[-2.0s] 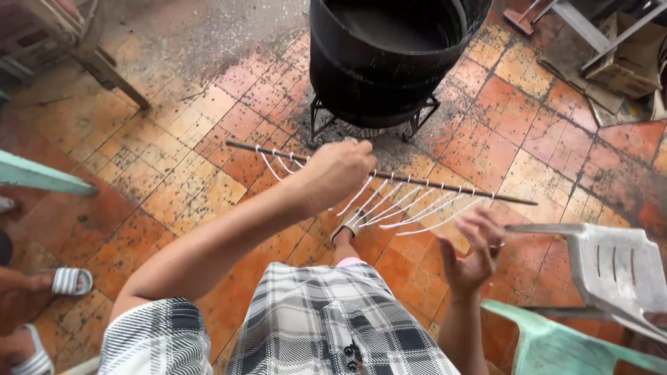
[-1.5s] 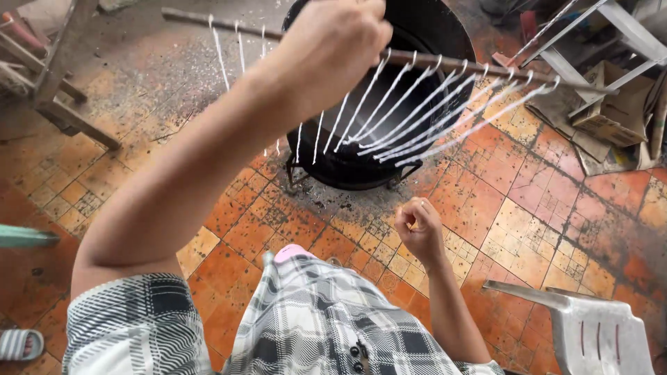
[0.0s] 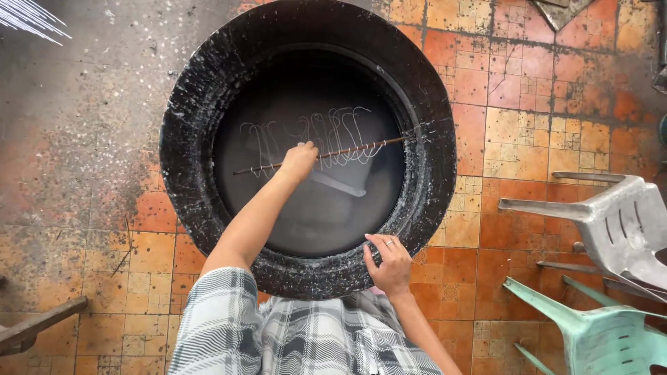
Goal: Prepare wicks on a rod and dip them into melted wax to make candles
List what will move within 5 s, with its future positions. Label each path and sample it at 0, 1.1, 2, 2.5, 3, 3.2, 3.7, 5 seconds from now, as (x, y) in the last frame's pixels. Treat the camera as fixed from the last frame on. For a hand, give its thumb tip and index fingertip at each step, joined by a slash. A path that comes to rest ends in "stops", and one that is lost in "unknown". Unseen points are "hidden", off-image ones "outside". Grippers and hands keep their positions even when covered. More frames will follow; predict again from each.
wooden rod with white wicks: (319, 157) (327, 139) (324, 150) (322, 134) (324, 137) (325, 138) (326, 139) (327, 153)
left hand: (315, 161)/(312, 154) (318, 144)/(315, 140) (317, 154)/(315, 149) (317, 139)/(314, 134) (318, 140)/(315, 136) (319, 141)/(317, 137) (322, 142)/(320, 139) (321, 152)/(320, 155)
right hand: (365, 245)/(365, 237) (365, 237)/(365, 230) stops

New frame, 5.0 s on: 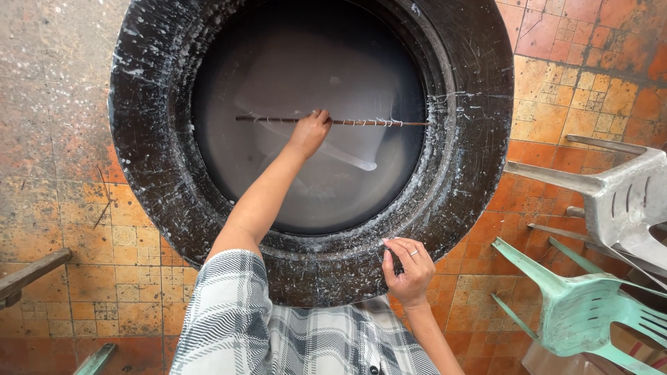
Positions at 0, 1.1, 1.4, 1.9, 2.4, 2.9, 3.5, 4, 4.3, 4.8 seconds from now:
wooden rod with white wicks: (332, 122) (333, 89) (332, 89) (333, 90) (354, 203) (385, 279) (400, 295) (397, 300) (399, 298) (410, 322)
left hand: (325, 121)/(325, 124) (321, 93)/(328, 92) (319, 93)/(327, 92) (333, 87)/(326, 91) (349, 176)/(347, 186) (379, 264)/(375, 265) (333, 311)/(323, 304) (341, 306)/(331, 296) outside outside/(243, 368)
right hand: (387, 248)/(383, 242) (389, 246)/(383, 239) (389, 246)/(382, 239) (383, 256)/(384, 243) (433, 233)/(444, 208) (431, 297)/(428, 290) (441, 296)/(442, 292) (438, 310)/(436, 307) (442, 295)/(439, 292) (453, 298)/(452, 296)

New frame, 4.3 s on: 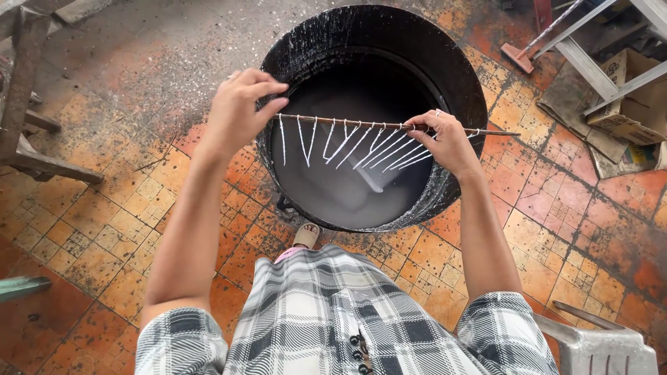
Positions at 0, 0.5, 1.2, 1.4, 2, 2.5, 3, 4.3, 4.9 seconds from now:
wooden rod with white wicks: (384, 125) (386, 128) (397, 128) (402, 128) (409, 124) (409, 120) (409, 120) (403, 114) (403, 84)
left hand: (289, 103)/(288, 94) (285, 119)/(286, 114) (283, 122)/(284, 122) (286, 123)/(287, 122) (293, 124)/(292, 122) (282, 120)/(283, 117) (277, 120)/(279, 117) (257, 119)/(260, 116) (220, 100)/(221, 98)
right hand: (407, 133)/(406, 128) (412, 137)/(412, 131) (398, 142)/(402, 115) (368, 148)/(364, 123) (379, 143)/(372, 120) (477, 145)/(489, 124) (489, 140)/(499, 114) (439, 157)/(435, 137) (403, 185)/(403, 157)

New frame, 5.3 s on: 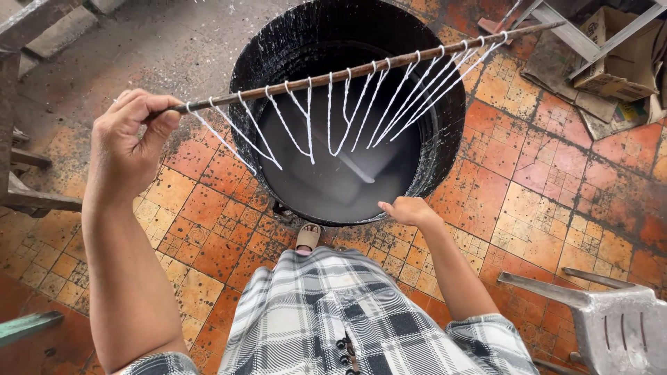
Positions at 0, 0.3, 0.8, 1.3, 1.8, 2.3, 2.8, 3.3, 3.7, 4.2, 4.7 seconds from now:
wooden rod with white wicks: (367, 69) (365, 78) (362, 75) (355, 81) (356, 79) (360, 80) (367, 90) (371, 82) (365, 85) (367, 88) (373, 95)
left hand: (177, 111)/(179, 109) (178, 114)/(181, 112) (167, 117)/(170, 112) (175, 120)/(178, 116) (173, 121)/(176, 118) (185, 119)/(188, 117) (202, 126)/(205, 122) (193, 125)/(197, 125) (192, 130)/(195, 128) (187, 136)/(191, 131) (201, 133)/(204, 131)
right hand: (379, 200)/(396, 219) (423, 146)/(428, 120) (395, 166)/(393, 144) (384, 172)/(389, 158) (378, 170)/(372, 144) (360, 195)/(367, 209) (354, 158)/(350, 131) (343, 183)/(340, 162) (342, 216)/(363, 222) (336, 185)/(329, 162) (341, 213)/(350, 228)

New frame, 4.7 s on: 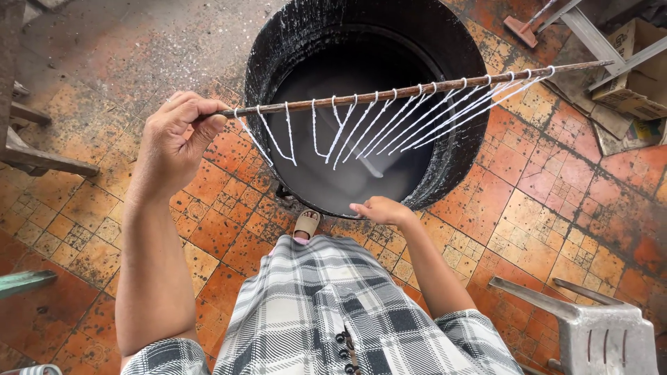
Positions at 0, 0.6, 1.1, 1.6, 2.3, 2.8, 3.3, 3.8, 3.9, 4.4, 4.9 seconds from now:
wooden rod with white wicks: (413, 91) (417, 97) (427, 89) (447, 59) (463, 80) (467, 64) (463, 71) (471, 71) (470, 71) (469, 69) (463, 64)
left hand: (226, 113)/(228, 110) (256, 106)/(260, 106) (264, 102)/(269, 101) (268, 80)/(271, 78) (300, 97)/(303, 93) (296, 85)/(299, 84) (302, 91)/(304, 88) (309, 89)/(313, 86) (310, 90)/(314, 86) (305, 88)/(309, 86) (294, 87)/(298, 86)
right hand: (352, 206)/(359, 221) (359, 169)/(352, 157) (346, 170)/(340, 148) (340, 209)/(364, 215) (343, 180)/(334, 155) (352, 188)/(349, 181) (348, 154)/(352, 124) (350, 192)/(346, 170) (344, 191)/(338, 172) (329, 167)/(319, 139) (342, 176)/(342, 174)

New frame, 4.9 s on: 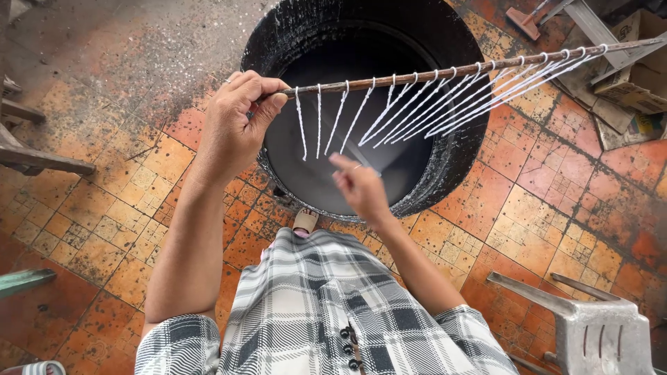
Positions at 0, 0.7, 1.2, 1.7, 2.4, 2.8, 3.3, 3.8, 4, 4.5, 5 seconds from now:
wooden rod with white wicks: (461, 71) (438, 70) (420, 61) (425, 67) (425, 71) (429, 73) (442, 64) (448, 30) (438, 29) (396, 64) (141, 70)
left hand: (285, 95)/(289, 93) (258, 98)/(265, 96) (244, 93)/(250, 93) (245, 98)/(251, 98) (245, 103)/(248, 102) (247, 104)/(252, 102) (252, 103)/(254, 101) (235, 93)/(240, 88) (230, 88)/(234, 88) (210, 105)/(219, 104) outside
right hand: (337, 178)/(338, 177) (355, 163)/(346, 139) (330, 202)/(344, 221) (352, 162)/(347, 144) (409, 150)/(419, 126) (427, 152)/(440, 137) (438, 132)/(449, 105) (400, 179)/(403, 160) (411, 165)/(419, 171) (376, 210)/(384, 212) (318, 208)/(339, 228)

